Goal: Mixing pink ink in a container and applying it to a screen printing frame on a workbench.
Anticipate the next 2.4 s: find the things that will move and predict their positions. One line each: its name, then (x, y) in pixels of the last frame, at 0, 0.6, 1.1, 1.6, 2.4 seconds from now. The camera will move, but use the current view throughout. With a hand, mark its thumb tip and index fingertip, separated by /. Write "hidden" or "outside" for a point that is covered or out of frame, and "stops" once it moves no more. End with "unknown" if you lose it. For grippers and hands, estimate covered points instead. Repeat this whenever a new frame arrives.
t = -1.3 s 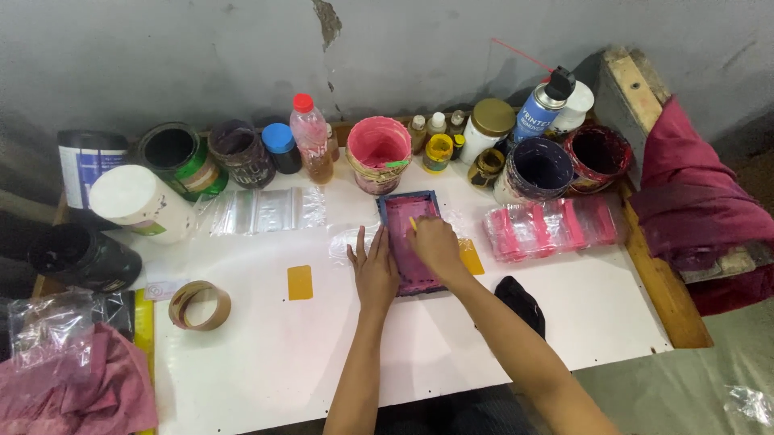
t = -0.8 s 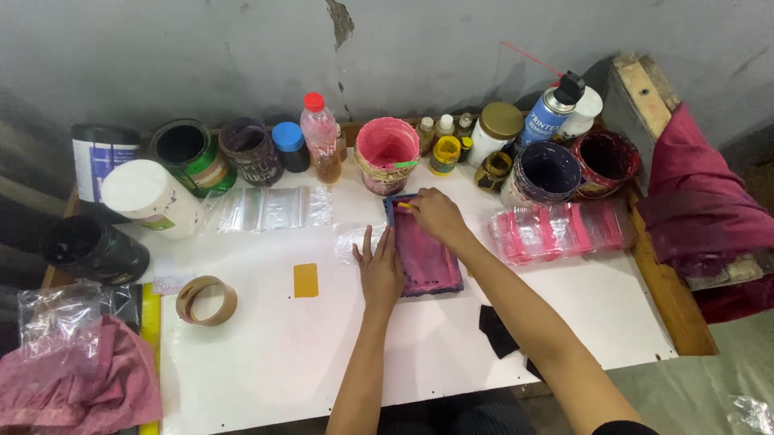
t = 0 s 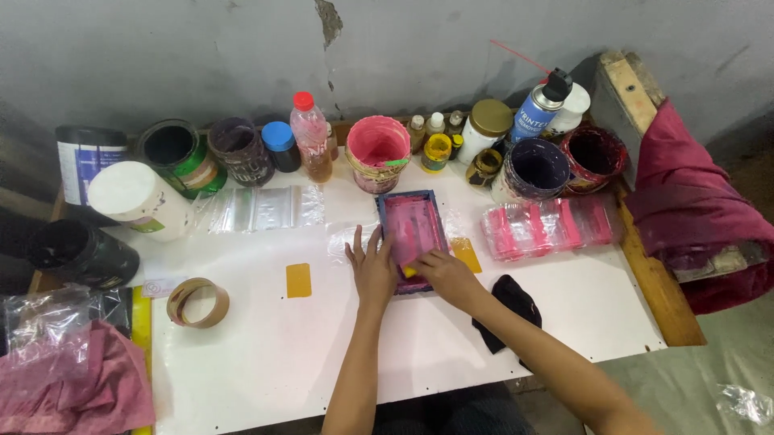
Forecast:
small yellow squeegee: (411, 269) (411, 213) (423, 265) (412, 206) (421, 255)
right hand: (421, 271)/(414, 270) (413, 214)/(409, 215) (434, 268)/(426, 267) (417, 208)/(414, 210) (435, 262)/(425, 256)

